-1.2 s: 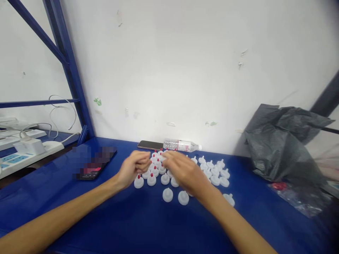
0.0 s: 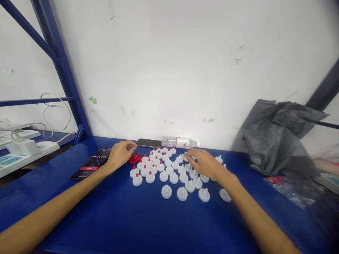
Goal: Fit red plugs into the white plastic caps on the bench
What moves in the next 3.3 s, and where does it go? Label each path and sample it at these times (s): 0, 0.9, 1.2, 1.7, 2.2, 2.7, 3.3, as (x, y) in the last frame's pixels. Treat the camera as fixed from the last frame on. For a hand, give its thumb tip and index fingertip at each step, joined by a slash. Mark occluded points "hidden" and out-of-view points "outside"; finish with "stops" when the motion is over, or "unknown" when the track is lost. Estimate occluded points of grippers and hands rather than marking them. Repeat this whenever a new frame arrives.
white plastic cap: hidden hidden hidden (157, 146) (152, 154) (146, 146) hidden
left hand: (136, 148)/(136, 149) (137, 153)/(137, 155) (137, 150)/(137, 153) (139, 143)/(142, 143) (146, 152)/(144, 154) (144, 141)/(138, 157) (137, 137)/(134, 154)

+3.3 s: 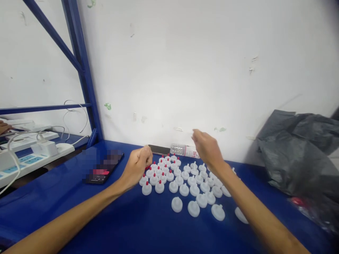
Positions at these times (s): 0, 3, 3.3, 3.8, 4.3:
left hand: (149, 142)/(144, 160) (158, 160)/(158, 162) (157, 157)/(156, 164) (150, 150)/(149, 156) (144, 152)/(147, 152)
right hand: (194, 140)/(184, 141) (163, 164)/(156, 157) (162, 164)/(157, 160) (179, 151)/(176, 152) unknown

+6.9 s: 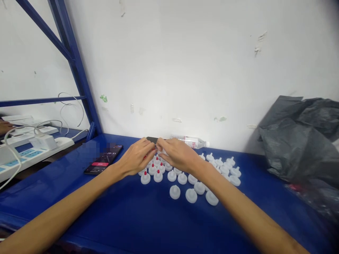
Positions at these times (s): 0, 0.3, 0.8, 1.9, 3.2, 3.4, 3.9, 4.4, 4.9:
white plastic cap: hidden hidden hidden hidden (177, 154) (176, 155) (167, 149) (163, 152) (163, 152)
left hand: (154, 150)/(150, 156) (151, 145)/(146, 156) (153, 146)/(145, 158) (145, 146)/(147, 149) (142, 147)/(145, 151) (143, 146)/(144, 149) (148, 144)/(152, 145) (158, 154)/(153, 161) (157, 152)/(151, 160)
right hand: (160, 151)/(158, 153) (159, 149)/(159, 157) (157, 152)/(160, 156) (200, 149)/(196, 152) (179, 148)/(179, 151) (167, 161)/(171, 161) (167, 147)/(168, 150) (161, 156)/(155, 154) (161, 156)/(155, 149)

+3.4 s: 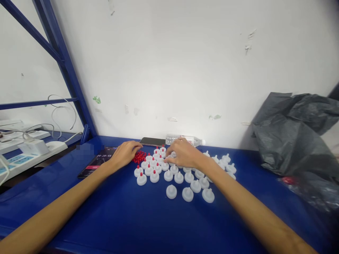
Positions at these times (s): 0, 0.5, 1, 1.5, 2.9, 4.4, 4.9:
white plastic cap: (173, 155) (163, 149) (159, 153) (159, 152) hidden hidden hidden
white plastic cap: hidden hidden hidden hidden (165, 167) hidden (158, 154)
left hand: (139, 147)/(141, 150) (144, 145)/(148, 146) (154, 154)/(150, 162) (153, 153)/(147, 161) (136, 145)/(139, 145) (130, 148)/(136, 147) (152, 152)/(152, 155)
right hand: (164, 161)/(167, 161) (163, 147)/(164, 150) (157, 157)/(150, 155) (157, 157)/(151, 150) (168, 163)/(164, 171) unknown

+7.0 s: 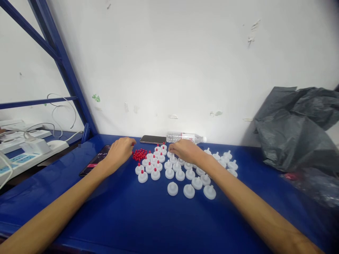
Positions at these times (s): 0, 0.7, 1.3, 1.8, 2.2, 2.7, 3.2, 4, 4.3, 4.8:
white plastic cap: (171, 154) hidden hidden hidden (164, 151) (157, 153) (153, 155) (164, 148) (164, 147) hidden
left hand: (130, 146)/(135, 148) (128, 153)/(132, 152) (129, 152)/(132, 154) (132, 149)/(133, 153) (135, 140)/(135, 147) (151, 148)/(150, 147) (151, 151)/(149, 159) (137, 141)/(139, 146) (138, 142)/(144, 143) (135, 142)/(142, 145)

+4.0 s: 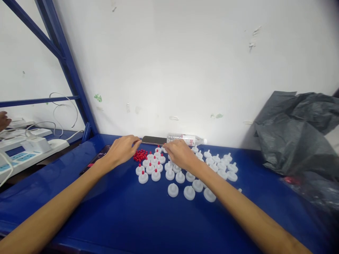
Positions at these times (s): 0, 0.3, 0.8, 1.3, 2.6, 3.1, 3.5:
white plastic cap: hidden hidden hidden hidden (170, 157) (165, 153) (163, 152)
left hand: (138, 141)/(139, 146) (139, 143)/(144, 143) (136, 142)/(143, 146) (128, 149)/(132, 150) (125, 153)/(132, 152) (125, 152)/(131, 151) unknown
right hand: (167, 147)/(160, 152) (172, 150)/(159, 150) (171, 155)/(159, 157) (170, 156)/(158, 153) (164, 155)/(160, 161) (164, 155)/(160, 160) (165, 148)/(161, 153)

